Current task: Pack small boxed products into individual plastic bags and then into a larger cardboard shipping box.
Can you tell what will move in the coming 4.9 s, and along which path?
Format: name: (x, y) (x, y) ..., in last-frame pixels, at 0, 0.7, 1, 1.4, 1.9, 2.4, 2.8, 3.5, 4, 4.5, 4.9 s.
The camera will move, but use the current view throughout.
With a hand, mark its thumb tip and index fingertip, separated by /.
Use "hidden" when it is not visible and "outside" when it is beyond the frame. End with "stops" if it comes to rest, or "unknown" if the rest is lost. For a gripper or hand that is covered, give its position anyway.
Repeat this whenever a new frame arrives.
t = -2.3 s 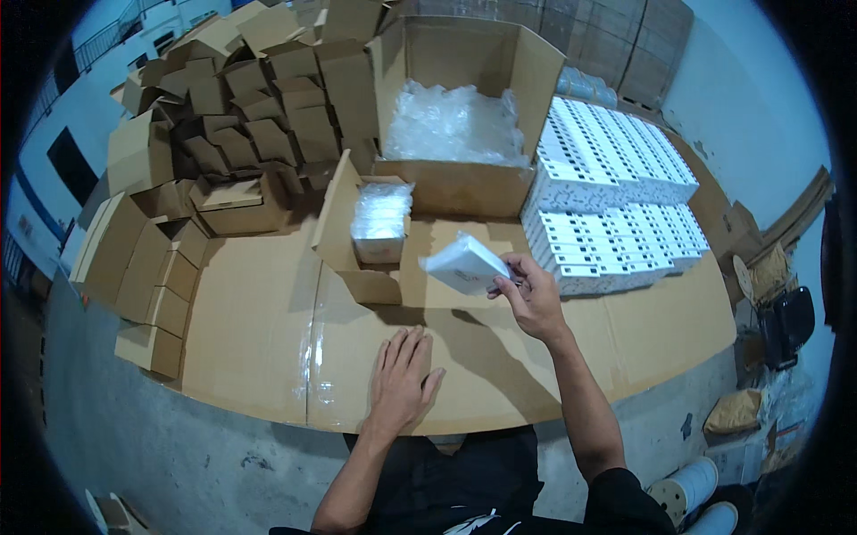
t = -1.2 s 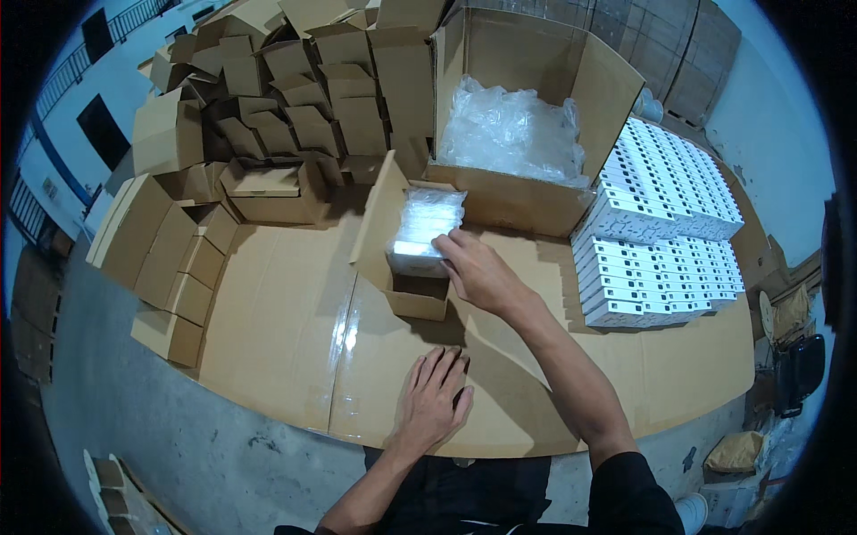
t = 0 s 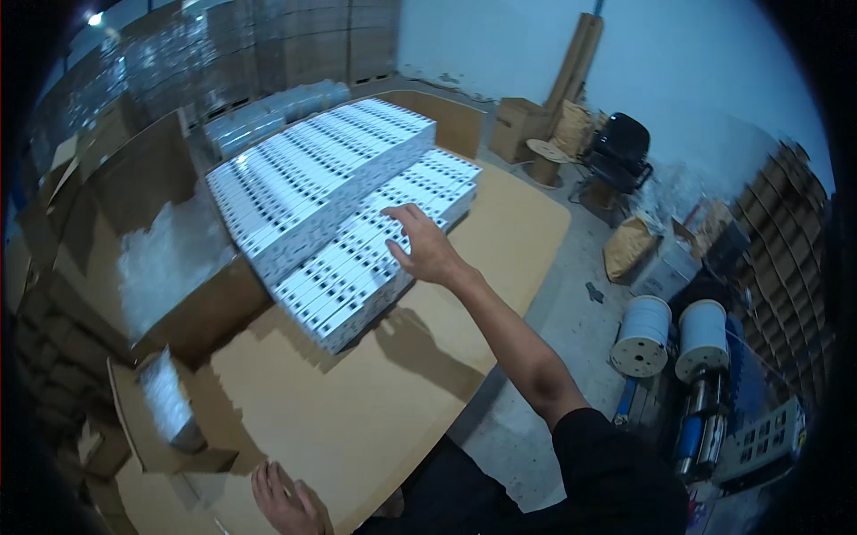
small white product box: hidden (469, 193) (470, 210) (473, 247) (317, 420) (266, 406) (272, 408) stops
clear plastic bag: hidden hidden hidden hidden hidden hidden hidden hidden hidden (158, 234) (133, 232)
left hand: (297, 484)/(274, 464) (292, 483)/(271, 467) (293, 482)/(273, 467) (290, 477)/(267, 460) (295, 442)/(302, 425) (272, 418)/(243, 399) (278, 422)/(258, 406) (276, 426)/(243, 411) (185, 283)/(176, 277) (156, 230)/(144, 228) (124, 206)/(120, 205)
right hand: (389, 243)/(383, 214) (471, 209)/(464, 188) (482, 208)/(473, 200) (483, 254)/(481, 241) (350, 408)/(337, 390) (303, 398)/(300, 391) (310, 397)/(311, 390) (335, 406)/(321, 385) (344, 412)/(328, 386) (341, 422)/(325, 388) (342, 421)/(325, 389)

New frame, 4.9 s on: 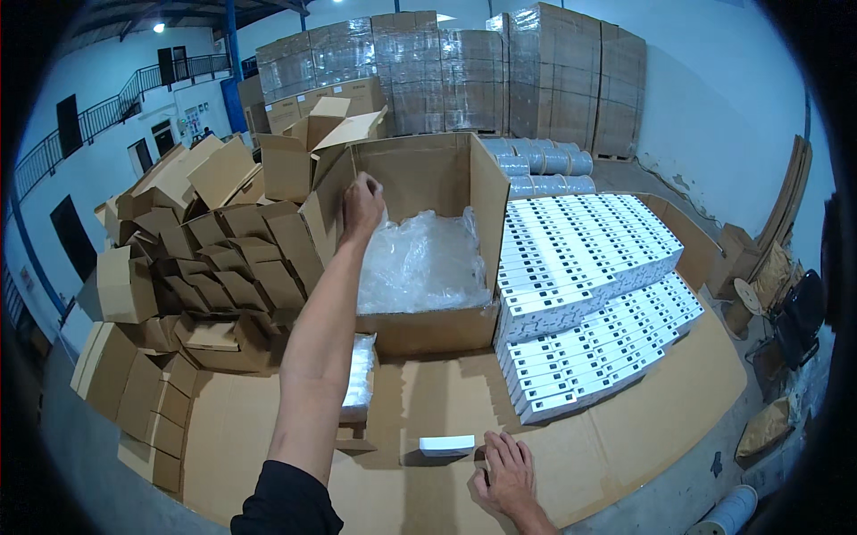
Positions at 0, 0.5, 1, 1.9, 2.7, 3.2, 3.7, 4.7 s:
clear plastic bag: (379, 217) (396, 195) (433, 476) (443, 499) (430, 491) (421, 507) (432, 511) (435, 513)
left hand: (379, 189)/(374, 185) (370, 202)/(367, 182) (393, 461)/(397, 453) (387, 483)/(397, 495) (383, 494)/(389, 495) (395, 490)/(405, 493) (401, 495)/(408, 498) (441, 519)/(423, 492)
right hand: (480, 475)/(487, 443) (481, 470)/(485, 445) (481, 483)/(479, 463) (481, 477)/(477, 481) (454, 498)/(451, 492) (447, 495)/(444, 501) (463, 489)/(460, 492) (462, 505)/(461, 499)

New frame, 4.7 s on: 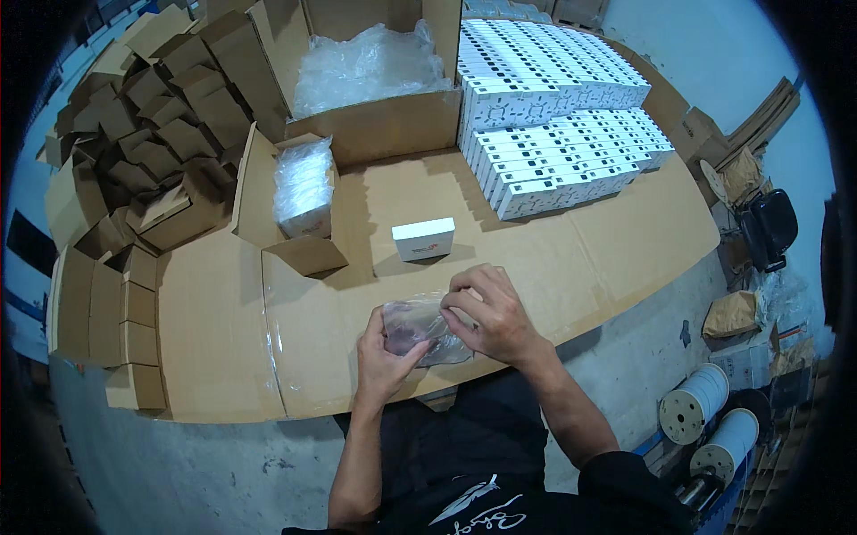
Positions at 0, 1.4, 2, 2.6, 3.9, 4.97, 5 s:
small white product box: (423, 239) (423, 239) (426, 239) (445, 190) (419, 256) (417, 281) (416, 283)
clear plastic bag: (424, 330) (417, 307) (411, 288) (411, 290) (416, 299) (417, 283) (416, 285)
left hand: (432, 340)/(406, 309) (428, 336)/(400, 313) (418, 320)/(387, 294) (419, 320)/(388, 296) (415, 308)/(394, 288) (393, 268)/(396, 265) (393, 268)/(396, 265)
right hand: (453, 313)/(452, 302) (454, 305)/(442, 285) (453, 250)/(445, 217) (473, 209)/(486, 189) (445, 242)/(447, 230) (440, 256)/(428, 252) (439, 257)/(427, 253)

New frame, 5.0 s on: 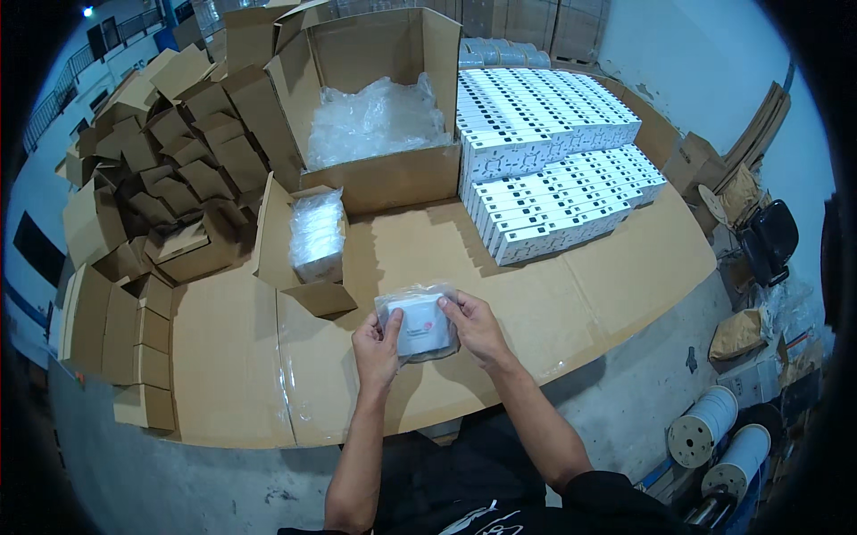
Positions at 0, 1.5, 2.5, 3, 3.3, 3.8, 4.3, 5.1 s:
small white product box: (419, 325) (425, 326) (427, 324) (426, 326) (425, 325) (401, 259) (323, 252) (317, 272)
clear plastic bag: (419, 326) (423, 323) (426, 322) (426, 327) (425, 328) (398, 258) (320, 251) (315, 272)
left hand: (397, 311)/(400, 308) (404, 319)/(401, 324) (407, 316)/(384, 293) (419, 333)/(414, 320) (419, 334)/(416, 317) (415, 376)/(396, 343) stops
right hand: (440, 301)/(429, 297) (442, 314)/(450, 316) (442, 327)/(435, 309) (446, 330)/(442, 310) (449, 325)/(439, 310) (438, 266)/(431, 252) (357, 252)/(350, 239) (343, 267)/(331, 261)

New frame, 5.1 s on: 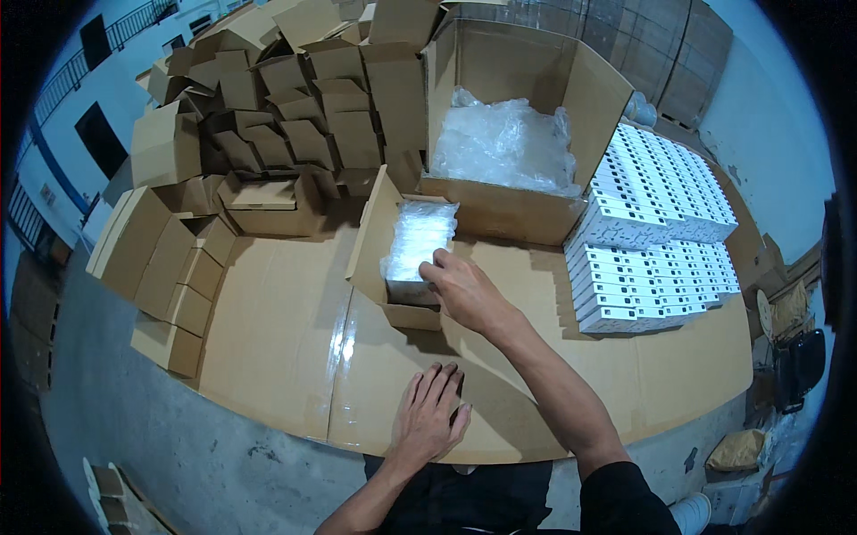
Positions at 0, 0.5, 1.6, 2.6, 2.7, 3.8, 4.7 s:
small white product box: hidden hidden (728, 296) (727, 326) (722, 329) (521, 323) (520, 337)
left hand: (466, 407)/(458, 374) (457, 409)/(453, 376) (448, 397)/(442, 368) (450, 396)/(445, 369) (451, 394)/(447, 368) (493, 333)/(490, 305) (494, 347)/(481, 312)
right hand: (439, 285)/(429, 275) (460, 295)/(455, 262) (721, 301)/(732, 284) (725, 335)/(730, 324) (720, 339)/(726, 328) (533, 339)/(541, 331) (531, 368)/(544, 341)

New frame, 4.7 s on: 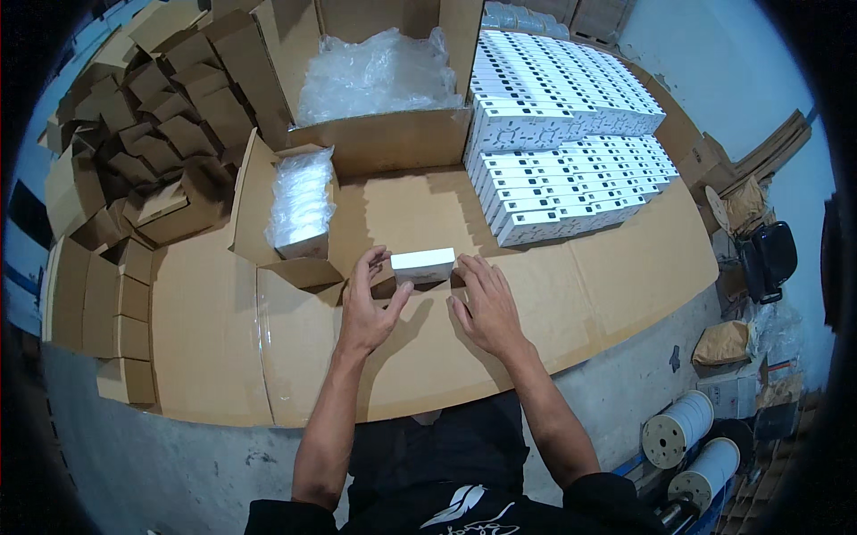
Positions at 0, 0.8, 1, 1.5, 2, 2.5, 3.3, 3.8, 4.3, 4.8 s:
clear plastic bag: hidden hidden hidden (384, 7) outside (424, 325) (419, 339) stops
left hand: (407, 285)/(384, 252) (417, 56)/(401, 42) (400, 50)/(389, 36) (372, 5)/(369, 2) (367, 10)/(360, 7) (405, 331)/(400, 327) (369, 307)/(377, 324) (389, 303)/(388, 315) (384, 306)/(395, 326) (384, 307)/(398, 323)
right hand: (458, 298)/(463, 267) (456, 305)/(463, 273) (451, 311)/(460, 279) (451, 303)/(459, 272) (455, 301)/(462, 272) (435, 309)/(446, 281) (450, 307)/(448, 305) (443, 302)/(442, 299) (448, 301)/(452, 301) (450, 305)/(453, 305)

